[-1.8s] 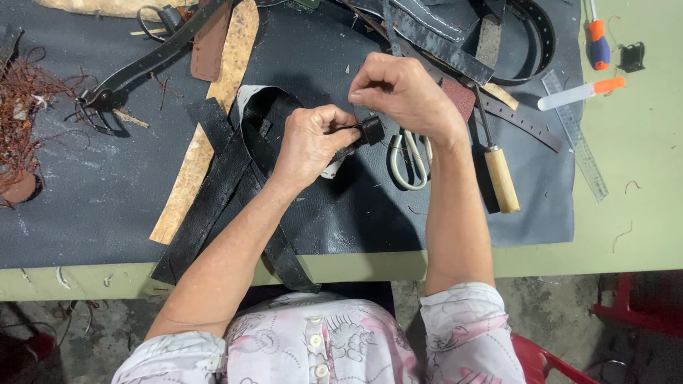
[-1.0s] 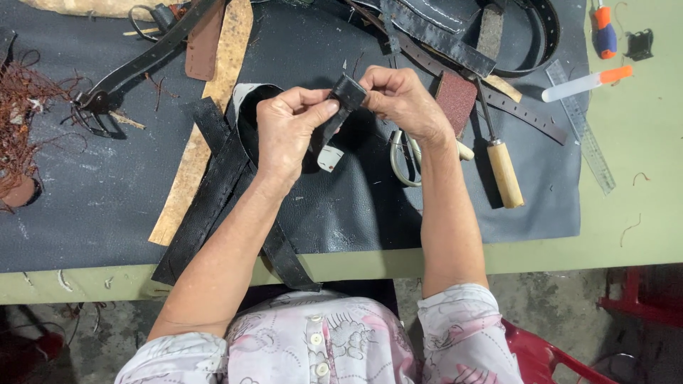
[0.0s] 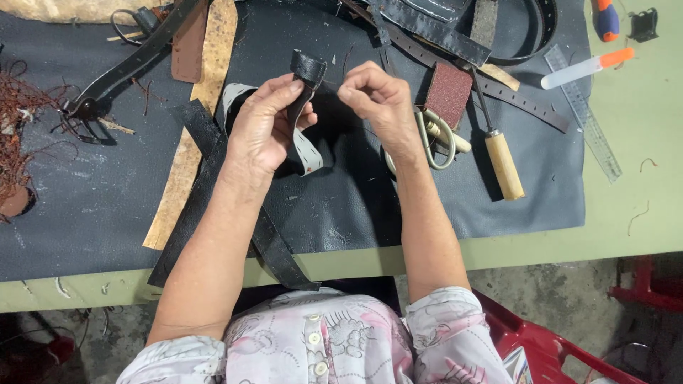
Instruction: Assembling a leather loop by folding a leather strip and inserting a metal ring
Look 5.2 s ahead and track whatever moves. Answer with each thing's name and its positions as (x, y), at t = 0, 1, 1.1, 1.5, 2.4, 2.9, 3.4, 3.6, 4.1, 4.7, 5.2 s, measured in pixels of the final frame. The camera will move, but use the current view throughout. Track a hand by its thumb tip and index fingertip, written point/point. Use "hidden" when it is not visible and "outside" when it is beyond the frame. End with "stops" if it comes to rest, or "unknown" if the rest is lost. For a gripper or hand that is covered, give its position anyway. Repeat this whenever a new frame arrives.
black leather strap with looped end: (303, 87) (366, 160) (370, 162) (375, 169) (315, 112) (331, 113) (320, 107) (320, 105) (312, 99) (316, 99) (317, 102)
needle with reddish-brown thread: (333, 91) (363, 118) (367, 120) (371, 122) hidden hidden hidden hidden hidden hidden hidden
left hand: (301, 87)/(295, 79) (368, 158)/(372, 147) (368, 162)/(374, 148) (373, 171)/(378, 161) (310, 115)/(317, 106) (321, 113)/(320, 108) (319, 95)/(317, 95) (317, 96)/(315, 91) (309, 92)/(307, 86) (313, 94)/(312, 91) (314, 94)/(311, 97)
right hand: (339, 91)/(346, 98) (352, 71)/(353, 78) (357, 68)/(357, 72) (363, 63)/(359, 66) (357, 80)/(348, 67) (344, 97)/(344, 103) (343, 104)/(345, 107) (348, 97)/(353, 104) (326, 110)/(316, 119) (315, 107)/(314, 67) (315, 111)/(315, 64)

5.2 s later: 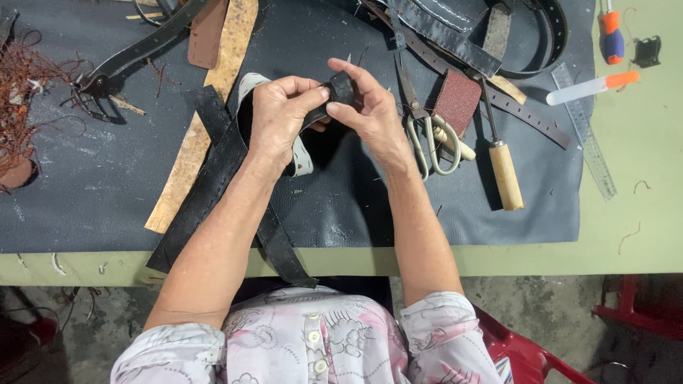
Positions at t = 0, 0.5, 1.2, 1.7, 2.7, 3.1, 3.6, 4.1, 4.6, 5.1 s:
black leather strap with looped end: (331, 98) (339, 112) (338, 107) (301, 76) (330, 92) (325, 90) (323, 86) (322, 87) (330, 94) (326, 91)
needle with reddish-brown thread: hidden hidden hidden (321, 96) (349, 114) (341, 109) (332, 104) (340, 100) (335, 98) (330, 97)
left hand: (327, 90)/(325, 93) (339, 103)/(338, 100) (335, 101)/(334, 96) (297, 61)/(294, 65) (327, 86)/(325, 81) (322, 78)/(321, 80) (322, 76)/(320, 78) (321, 76)/(319, 80) (328, 85)/(324, 82) (324, 82)/(320, 78)
right hand: (329, 106)/(332, 61) (342, 104)/(331, 90) (338, 101)/(335, 102) (330, 105)/(326, 103) (354, 106)/(350, 114) (332, 105)/(332, 121) (335, 106)/(342, 121) (350, 94)/(340, 87) (333, 97)/(335, 96) (331, 99)/(334, 93)

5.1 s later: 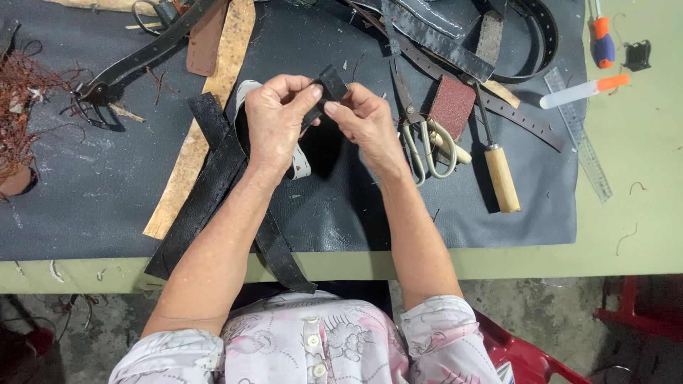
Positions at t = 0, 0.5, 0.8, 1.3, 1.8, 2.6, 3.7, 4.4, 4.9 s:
black leather strap with looped end: (322, 97) (289, 76) (319, 93) (322, 97) (338, 84) (370, 89) (410, 151) (358, 106) (379, 134)
needle with reddish-brown thread: (326, 103) (321, 102) hidden hidden hidden (382, 117) (402, 114) (371, 136) (386, 127)
left hand: (320, 88)/(316, 84) (285, 64)/(281, 64) (313, 84)/(311, 83) (319, 89)/(316, 89) (338, 78)/(332, 73) (371, 80)/(363, 73) (406, 147)/(407, 149) (358, 96)/(353, 89) (376, 123)/(378, 118)
right hand: (327, 105)/(330, 99) (341, 115)/(340, 115) (322, 105)/(330, 57) (331, 118)/(338, 51) (338, 106)/(358, 55) (398, 131)/(391, 128) (409, 87)/(406, 96) (378, 139)/(373, 141) (395, 114)/(388, 120)

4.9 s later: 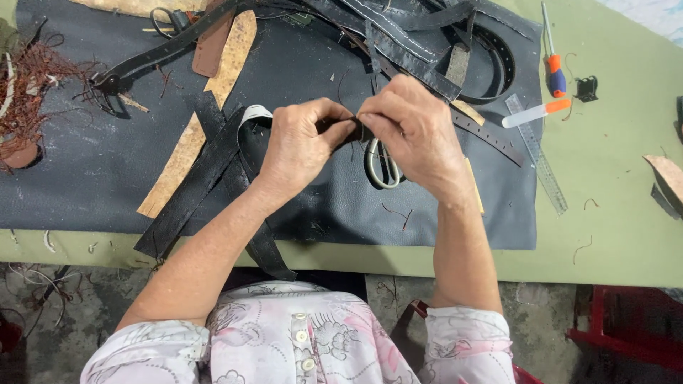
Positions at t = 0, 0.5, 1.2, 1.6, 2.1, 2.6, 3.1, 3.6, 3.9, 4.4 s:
black leather strap with looped end: (353, 130) (362, 135) (343, 117) (357, 136) (323, 104) (321, 117) (320, 124) stops
needle with reddish-brown thread: (356, 119) (358, 111) (342, 136) (350, 114) (333, 120) (332, 123) stops
left hand: (351, 122)/(353, 117) (358, 129)/(356, 127) (339, 113)/(340, 108) (352, 132)/(353, 128) (319, 99)/(317, 94) (319, 111)/(313, 110) (328, 117)/(327, 122) (329, 119)/(326, 123) (329, 127)/(324, 122) (329, 124)/(325, 116)
right hand: (363, 108)/(358, 114) (357, 93)/(358, 98) (352, 122)/(343, 126) (350, 89)/(347, 96) (343, 118)/(339, 129) (334, 122)/(338, 132) (329, 128)/(335, 139) (338, 132)/(341, 141) (340, 130)/(342, 140) (345, 119)/(343, 131)

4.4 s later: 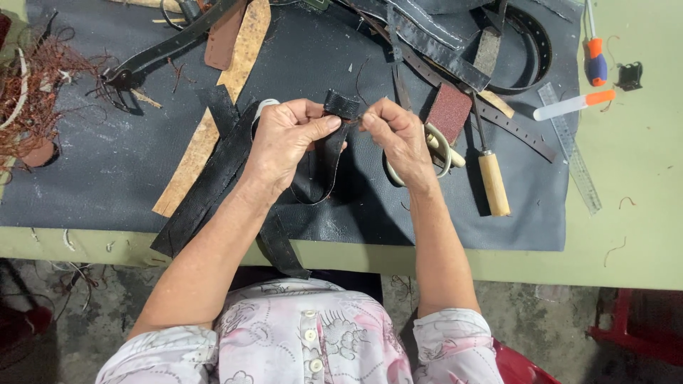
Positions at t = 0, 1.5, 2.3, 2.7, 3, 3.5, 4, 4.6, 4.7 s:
black leather strap with looped end: (339, 125) (335, 112) (328, 110) (324, 105) (326, 108) (325, 108) stops
needle with reddish-brown thread: (355, 123) (344, 110) (339, 110) (337, 109) (337, 108) (336, 109) (329, 114) stops
left hand: (347, 121)/(343, 113) (334, 108)/(330, 108) (327, 106)/(324, 107) (320, 100)/(317, 101) (322, 103)/(319, 102) (322, 103)/(320, 102) (314, 99)/(311, 98) (318, 102)/(314, 101) (319, 103)/(315, 102)
right hand: (365, 115)/(362, 128) (347, 114)/(348, 119) (344, 114)/(342, 117) (344, 111)/(344, 110) (342, 110)/(342, 114) (341, 112)/(344, 118) (342, 109)/(337, 97) (332, 117)/(334, 106) (335, 114)/(334, 113)

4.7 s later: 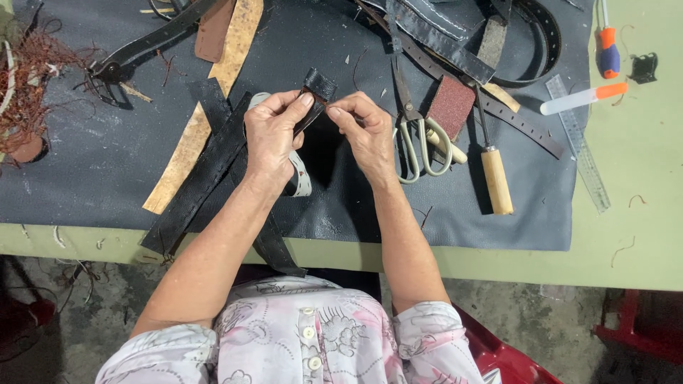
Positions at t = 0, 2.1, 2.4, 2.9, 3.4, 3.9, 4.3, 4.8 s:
black leather strap with looped end: (315, 103) (319, 61) (342, 51) (330, 59) (326, 85) stops
needle with reddish-brown thread: (324, 106) hidden hidden (329, 82) (336, 91) (333, 99) (334, 92) (332, 93)
left hand: (313, 96)/(309, 96) (313, 53)/(312, 51) (336, 43)/(335, 37) (329, 54)/(326, 51) (322, 77)/(321, 75) (321, 77)/(323, 78) (320, 75)/(320, 72) (321, 76)/(318, 72)

